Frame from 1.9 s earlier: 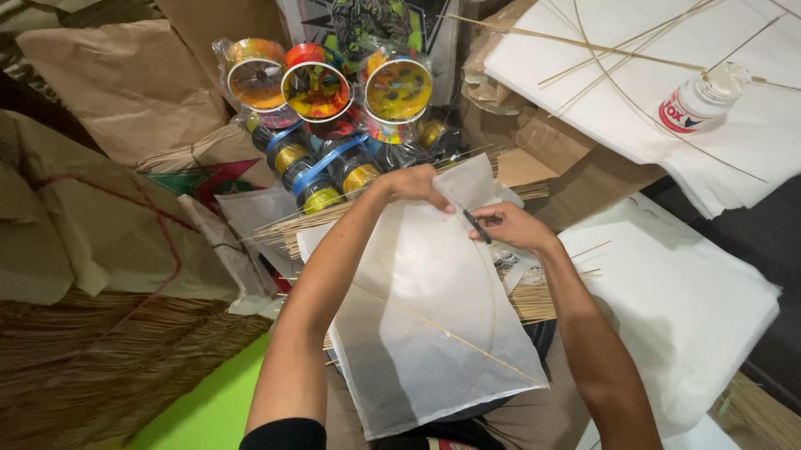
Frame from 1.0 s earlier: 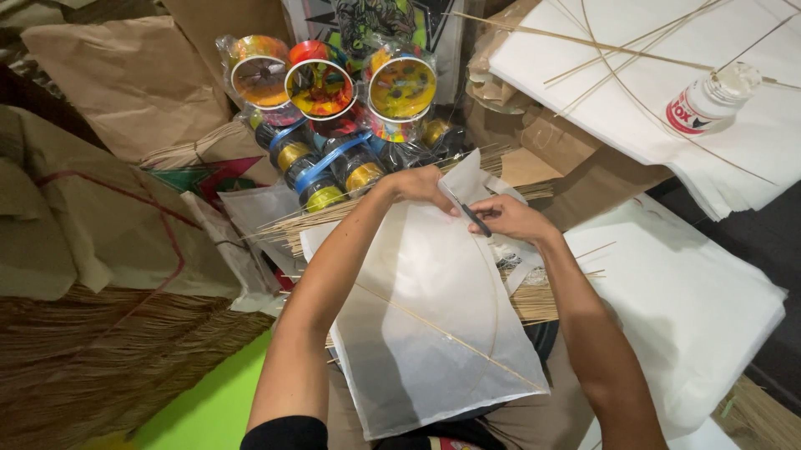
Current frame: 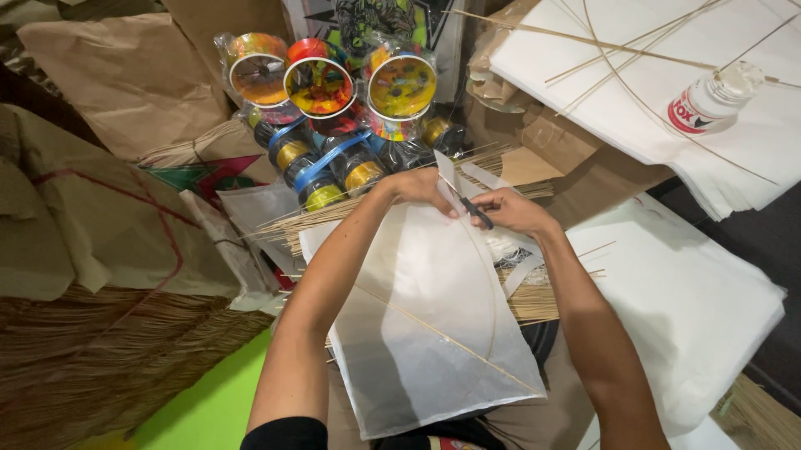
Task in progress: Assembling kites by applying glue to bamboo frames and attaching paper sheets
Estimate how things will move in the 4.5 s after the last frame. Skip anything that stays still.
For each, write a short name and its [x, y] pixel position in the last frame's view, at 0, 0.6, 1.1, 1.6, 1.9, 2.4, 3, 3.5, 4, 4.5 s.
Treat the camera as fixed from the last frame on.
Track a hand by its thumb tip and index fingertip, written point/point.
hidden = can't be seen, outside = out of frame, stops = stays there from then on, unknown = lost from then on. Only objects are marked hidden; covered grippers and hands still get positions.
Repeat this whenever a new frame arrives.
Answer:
black and orange scissors: [469, 206] [491, 206] [499, 221] [504, 233] [517, 244] stops
left hand: [458, 221]/[460, 204] [455, 214]/[452, 203] [443, 204]/[452, 196] [443, 192]/[446, 181] [459, 189]/[458, 186] [521, 292]/[514, 290] [508, 288]/[503, 290] [481, 270]/[493, 263] [485, 282]/[489, 276] [482, 271]/[485, 263]
right hand: [469, 224]/[464, 216] [485, 223]/[486, 199] [507, 240]/[511, 228] [514, 257]/[509, 256] [521, 258]/[517, 267] [541, 300]/[537, 300] [523, 298]/[526, 293] [501, 298]/[506, 283] [491, 300]/[500, 279] [527, 270]/[533, 265]

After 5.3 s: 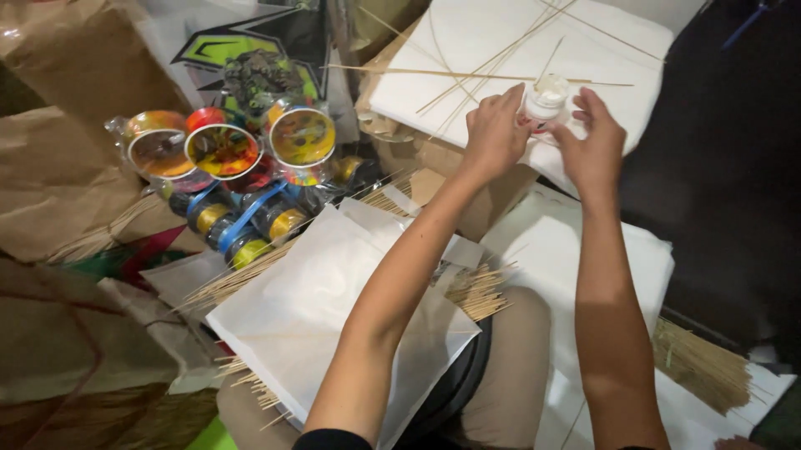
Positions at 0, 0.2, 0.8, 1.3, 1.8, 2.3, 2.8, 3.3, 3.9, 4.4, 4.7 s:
white paper kite with bamboo frame: [335, 328] [335, 328] [335, 328] [335, 328] [335, 328] [338, 338] [335, 342] [331, 347] [336, 344] stops
white glue jar with red label: [544, 104] [550, 104] [473, 203] [466, 213] [551, 90] [539, 107] stops
left hand: [529, 131]/[524, 88] [535, 128]/[534, 90] [475, 222]/[471, 191] [469, 231]/[458, 197] [440, 242]/[443, 215] [432, 307]/[443, 297] [430, 308]/[436, 302] stops
right hand: [548, 129]/[584, 93] [558, 126]/[573, 97] [468, 233]/[478, 208] [459, 236]/[470, 211] [550, 102]/[586, 66] [551, 115]/[595, 78] [448, 325]/[446, 311] [446, 332]/[448, 322] [446, 330]/[448, 320] [446, 319]/[449, 294] [458, 326]/[460, 299]

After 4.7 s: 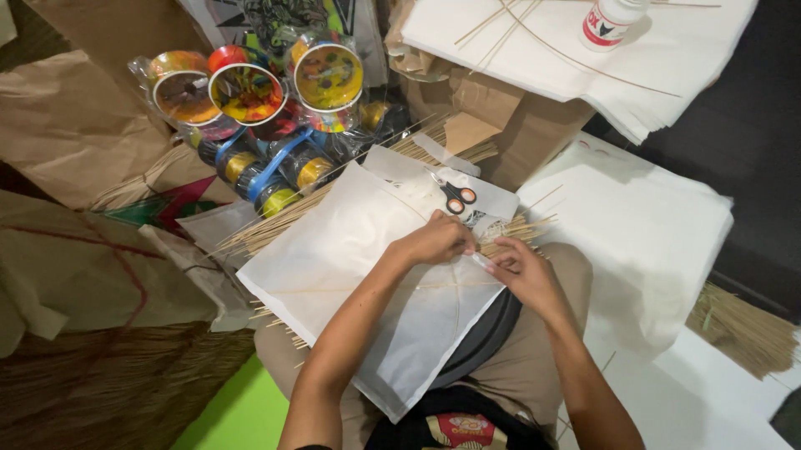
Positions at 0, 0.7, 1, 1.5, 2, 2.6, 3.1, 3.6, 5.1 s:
left hand: [464, 251]/[466, 253] [470, 261]/[476, 254] [470, 260]/[476, 255] [469, 261]/[475, 256] [470, 262]/[476, 256] [468, 261]/[475, 256] [467, 260]/[473, 255] [469, 260]/[475, 253] [437, 222]/[438, 217]
right hand: [491, 273]/[494, 246] [489, 271]/[490, 242] [486, 289]/[484, 271] [496, 284]/[499, 275] [492, 269]/[491, 267] [498, 271]/[492, 269] [511, 269]/[496, 255] [514, 278]/[491, 271] [551, 173]/[564, 158]

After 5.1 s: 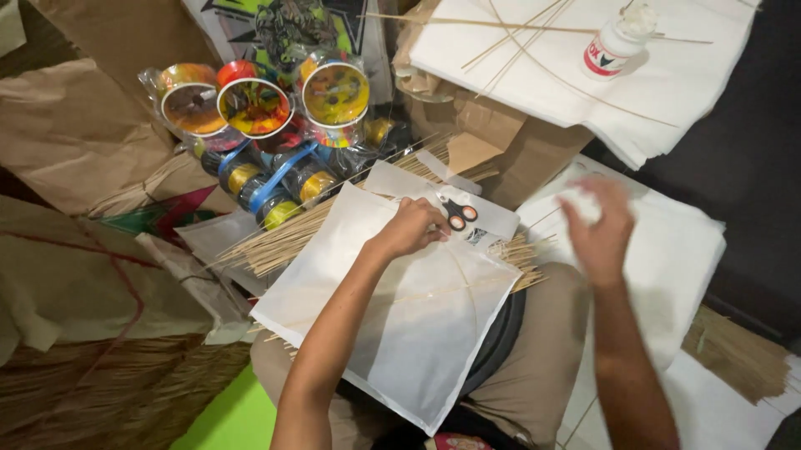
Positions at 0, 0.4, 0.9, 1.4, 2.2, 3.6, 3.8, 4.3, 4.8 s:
right hand: [558, 197]/[571, 183] [611, 47]/[635, 25] [614, 55]/[645, 34] [603, 101]/[632, 57] [462, 265]/[463, 251] [481, 256]/[477, 252] [474, 253]/[472, 252] stops

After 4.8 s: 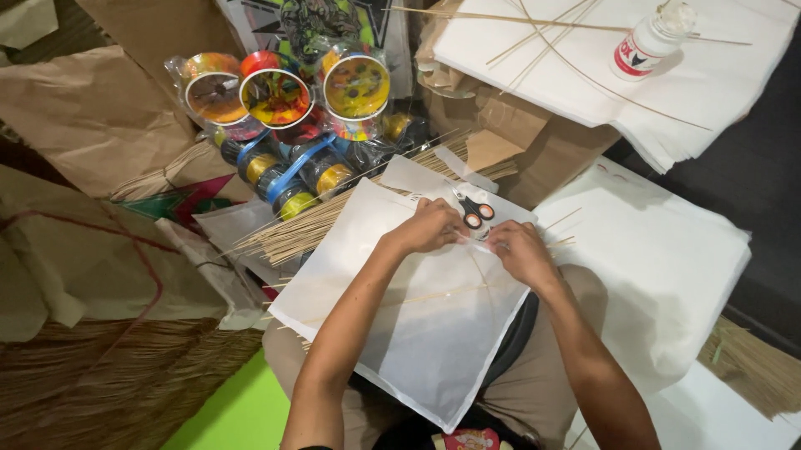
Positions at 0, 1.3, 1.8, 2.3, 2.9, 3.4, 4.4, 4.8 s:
white paper kite with bamboo frame: [402, 302] [403, 303] [403, 303] [403, 303] [400, 303] [400, 301] [410, 301] [426, 266]
left hand: [460, 243]/[462, 237] [582, 148]/[580, 141] [641, 94]/[654, 58] [632, 94]/[653, 62] [440, 223]/[441, 217] [438, 225]/[442, 217] [410, 215]/[411, 210] [386, 197]/[386, 193]
right hand: [496, 249]/[488, 248] [644, 127]/[656, 111] [647, 50]/[669, 25] [680, 27]/[700, 7] [462, 235]/[458, 220] [468, 237]/[463, 209] [471, 217]/[473, 183] [476, 199]/[490, 162]

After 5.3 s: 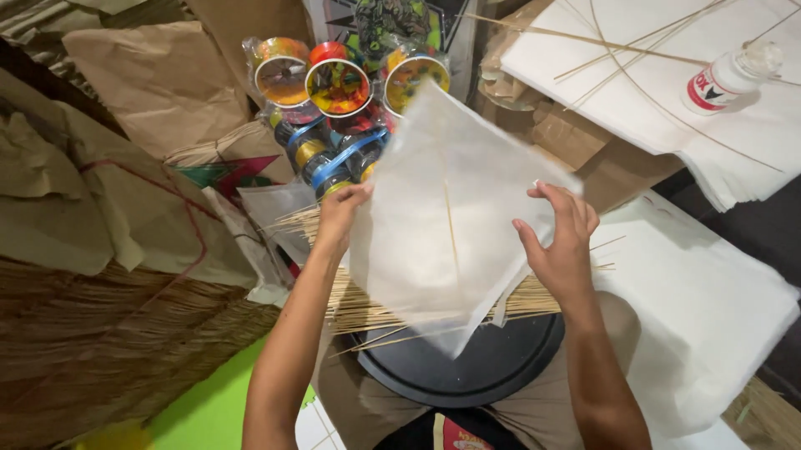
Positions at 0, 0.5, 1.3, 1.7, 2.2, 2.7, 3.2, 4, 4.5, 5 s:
white paper kite with bamboo frame: [453, 219] [439, 205] [382, 206] [394, 213] [415, 228] stops
left hand: [373, 189]/[369, 187] [359, 208]/[360, 214] [316, 263]/[321, 259] [334, 284]/[336, 279] [380, 299]/[377, 295] [392, 302]/[393, 299] [369, 301]/[362, 286] [355, 298]/[343, 275] [350, 300]/[340, 276] [341, 301]/[338, 276]
right hand: [513, 221]/[537, 183] [484, 233]/[502, 192] [498, 240]/[527, 201] [524, 217]/[548, 191] [540, 192]/[578, 168] [505, 243]/[529, 209] [409, 299]/[399, 275] [356, 290]/[345, 271] stops

